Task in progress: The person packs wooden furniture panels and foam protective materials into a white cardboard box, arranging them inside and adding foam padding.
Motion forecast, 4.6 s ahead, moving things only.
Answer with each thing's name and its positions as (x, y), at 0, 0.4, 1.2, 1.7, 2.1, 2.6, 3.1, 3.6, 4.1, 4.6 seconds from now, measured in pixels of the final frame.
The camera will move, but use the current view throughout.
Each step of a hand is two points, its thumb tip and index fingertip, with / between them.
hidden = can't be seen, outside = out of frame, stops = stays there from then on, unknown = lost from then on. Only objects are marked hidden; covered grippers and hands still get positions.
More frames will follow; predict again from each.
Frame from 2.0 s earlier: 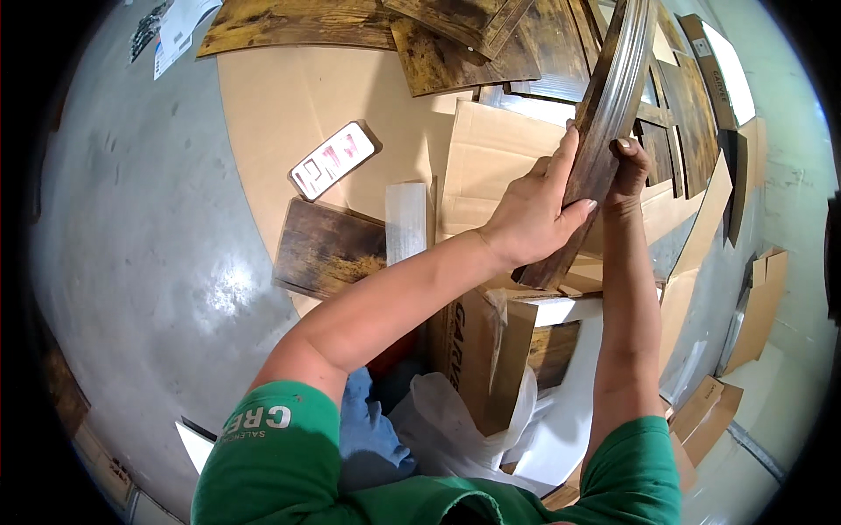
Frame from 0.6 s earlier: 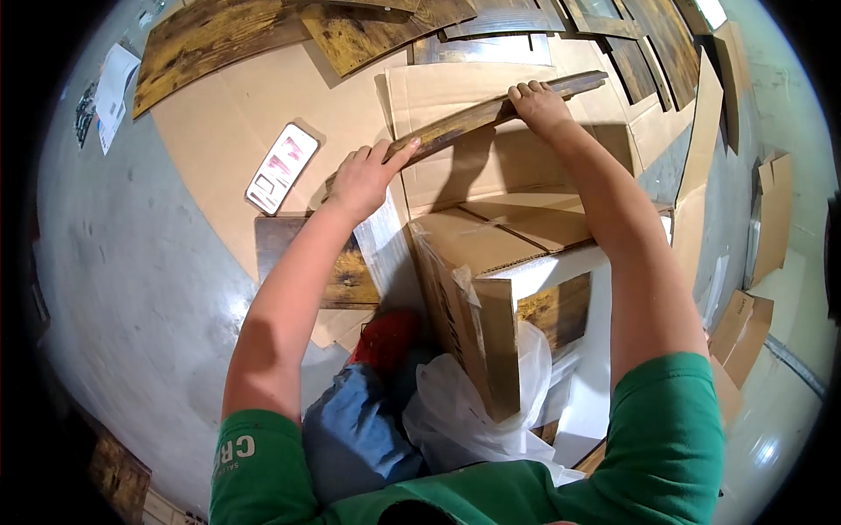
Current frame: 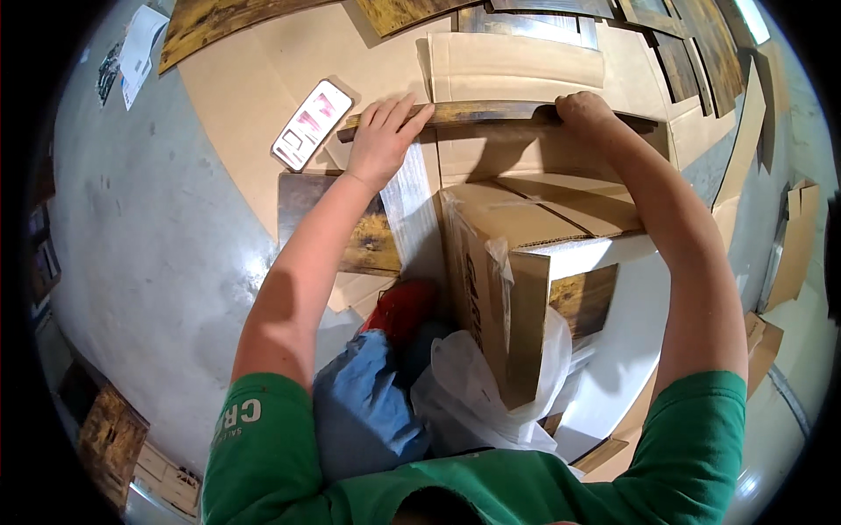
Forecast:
long narrow wooden plank: (493, 109) (482, 107) (494, 109) (479, 105) (484, 98) (581, 29) (662, 351) (612, 345) (624, 340) (623, 341)
long narrow wooden plank: (493, 118) (482, 115) (495, 118) (480, 122) (516, 139) (516, 139) (516, 139) hidden hidden hidden
left hand: (408, 133)/(429, 107) (399, 139)/(396, 103) (382, 125)/(357, 113) (375, 113)/(350, 108) (379, 110)/(343, 105) (374, 102)/(339, 88) (587, 360)/(611, 353) (548, 344)/(548, 326) (594, 312)/(603, 287) (593, 305)/(608, 274)
right hand: (570, 118)/(569, 113) (571, 117)/(570, 113) (565, 115)/(561, 109) (543, 110)/(547, 105) (560, 105)/(549, 93) (662, 68)/(680, 54) (647, 432)/(656, 426) (605, 382)/(618, 379) (613, 376)/(626, 375) (613, 377)/(626, 375)

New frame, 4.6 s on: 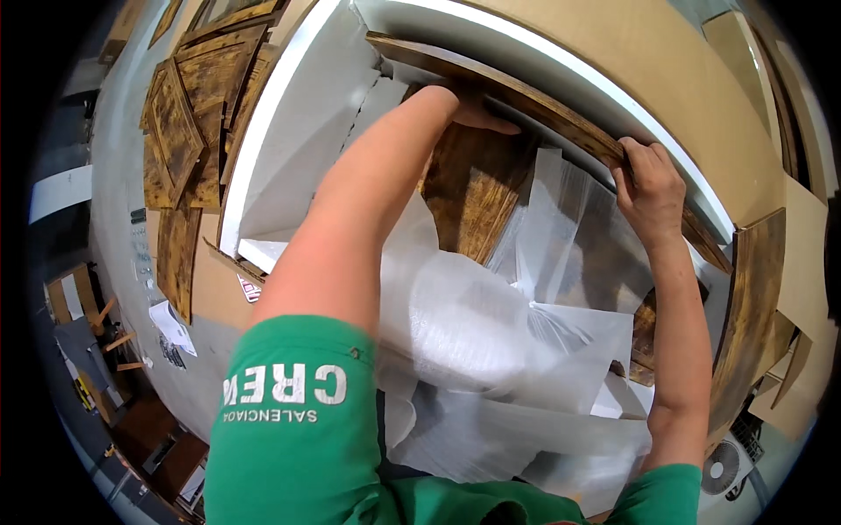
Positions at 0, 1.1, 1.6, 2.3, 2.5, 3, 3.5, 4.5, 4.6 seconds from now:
long narrow wooden plank: (559, 118) (538, 121) (542, 128) (542, 123) (541, 124) (522, 119) (531, 133) (525, 123) (526, 124)
left hand: (514, 134)/(506, 95) (473, 123)/(467, 78) (467, 123)/(459, 92) (484, 144)/(488, 114) (480, 141)/(487, 113) (477, 127)/(474, 118) (419, 99)/(424, 77) (394, 73)/(400, 73) (403, 70)/(403, 71)
right hand: (620, 164)/(624, 141) (598, 171)/(606, 152) (584, 158)/(592, 150) (584, 159)/(585, 150) (579, 152)/(578, 152) (571, 158)/(571, 149) (587, 201)/(588, 170) (606, 183)/(605, 178) (603, 180)/(602, 177)

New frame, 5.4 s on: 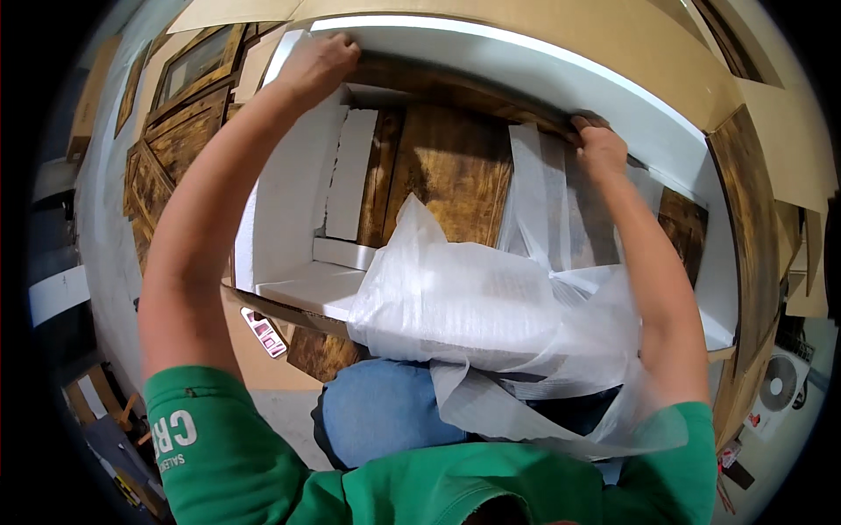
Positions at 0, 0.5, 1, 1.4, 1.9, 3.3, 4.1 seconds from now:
long narrow wooden plank: (493, 98) (490, 59) (485, 28) (632, 63) (517, 108) (502, 120) (499, 122)
left hand: (344, 62)/(343, 54) outside/(295, 8) outside (616, 78)/(621, 51) (523, 111)/(529, 94) (403, 113)/(386, 93) (441, 138)/(438, 105)
right hand: (582, 136)/(576, 124) (623, 115)/(629, 97) (613, 96)/(605, 75) (799, 195)/(797, 179) (675, 187)/(682, 157) (622, 197)/(615, 160) (498, 167)/(508, 131)

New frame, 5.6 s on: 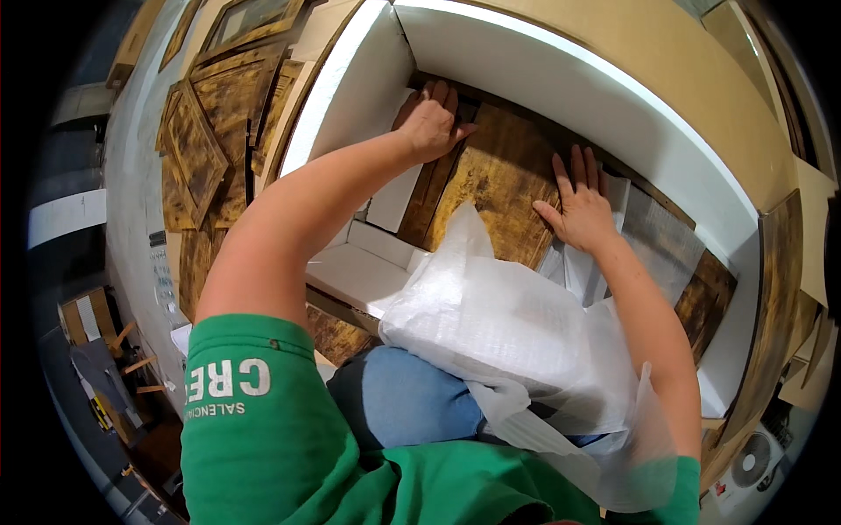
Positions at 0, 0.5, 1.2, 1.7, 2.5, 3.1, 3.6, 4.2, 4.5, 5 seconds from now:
long narrow wooden plank: (559, 134) (561, 134) (561, 134) (561, 134) (561, 134) (566, 130) (565, 132) (562, 125) (558, 114) (632, 80)
small rectangular wooden panel: (502, 190) (502, 190) (502, 190) (509, 192) (560, 209) (561, 218) stops
left hand: (469, 129)/(447, 94) (471, 126)/(462, 96) (474, 123)/(463, 101) (489, 132)/(463, 106) (471, 126)/(456, 102) (432, 80)/(420, 69) (420, 85)/(414, 84) (413, 50)/(412, 40) (413, 37)/(419, 26) (506, 122)/(489, 113)
right hand: (539, 202)/(558, 156) (540, 207)/(554, 167) (534, 244)/(549, 232) (538, 238)/(546, 236) (594, 249)/(589, 242) (601, 232)/(615, 241) (548, 144)/(549, 136) (523, 114)/(523, 106) (534, 96)/(532, 90) (638, 63)/(656, 42)

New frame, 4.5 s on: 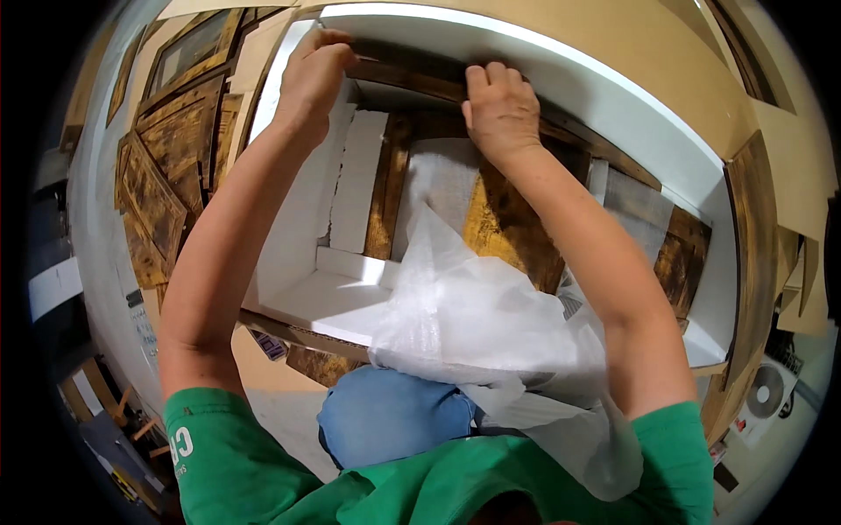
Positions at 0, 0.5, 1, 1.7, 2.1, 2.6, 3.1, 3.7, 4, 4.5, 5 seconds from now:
long narrow wooden plank: (506, 102) (576, 54) (547, 52) (518, 57) (525, 51) (517, 49) (513, 51) (539, 84) (564, 114) (597, 40) (548, 168)
framed wooden door panel: (539, 217) (539, 217) (539, 215) (535, 214) (537, 212) (535, 211) (537, 211) (549, 231) (554, 231) (553, 230) (544, 221)
left hand: (347, 52)/(352, 39) (454, 119)/(436, 113) (492, 140)/(451, 127) (485, 146)/(456, 123) (489, 144)/(458, 120) (489, 137)/(461, 109) (495, 138)/(464, 116) (485, 128)/(461, 112) (484, 131)/(458, 116) (498, 140)/(474, 128) (465, 130)/(442, 126)
right hand: (478, 89)/(475, 84) (582, 39)/(599, 16) (587, 60)/(593, 31) (551, 64)/(557, 37) (553, 60)/(560, 34) (548, 64)/(556, 35) (546, 67)/(550, 38) (506, 85)/(512, 59) (485, 96)/(480, 75) (581, 35)/outside (576, 165)/(537, 109)

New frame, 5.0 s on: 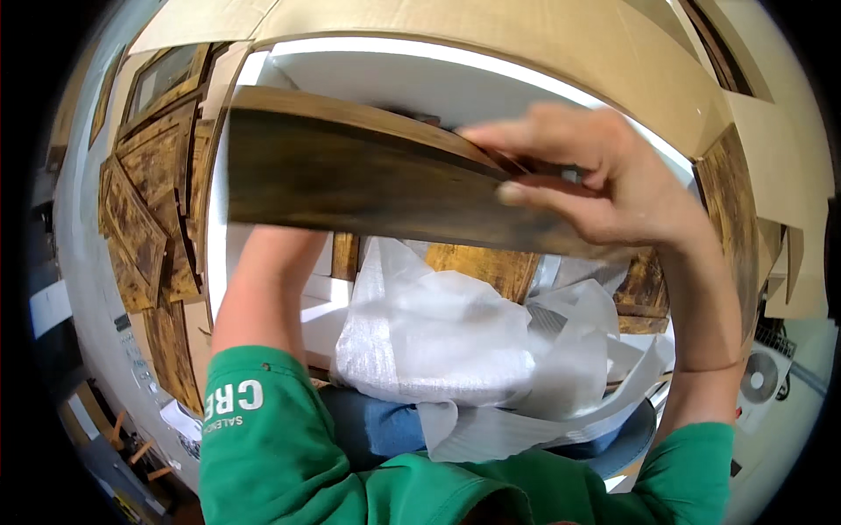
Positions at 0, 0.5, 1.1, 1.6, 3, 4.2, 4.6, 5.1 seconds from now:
long narrow wooden plank: (480, 197) (529, 268) (512, 270) stops
framed wooden door panel: (512, 232) (501, 223) (491, 223) (489, 221) (493, 223) (492, 224) (490, 223) (499, 225)
left hand: (428, 147)/(407, 143) (411, 133)/(388, 141) (414, 131)/(392, 136) (417, 129)/(405, 126) (415, 132)/(391, 143) (413, 130)/(394, 135) stops
right hand: (515, 189)/(469, 137) (512, 258)/(506, 248) (428, 159)/(434, 164) (411, 171)/(419, 162) (399, 175)/(417, 161) (396, 178)/(413, 153) (394, 178)/(411, 153) (410, 173)/(432, 143)

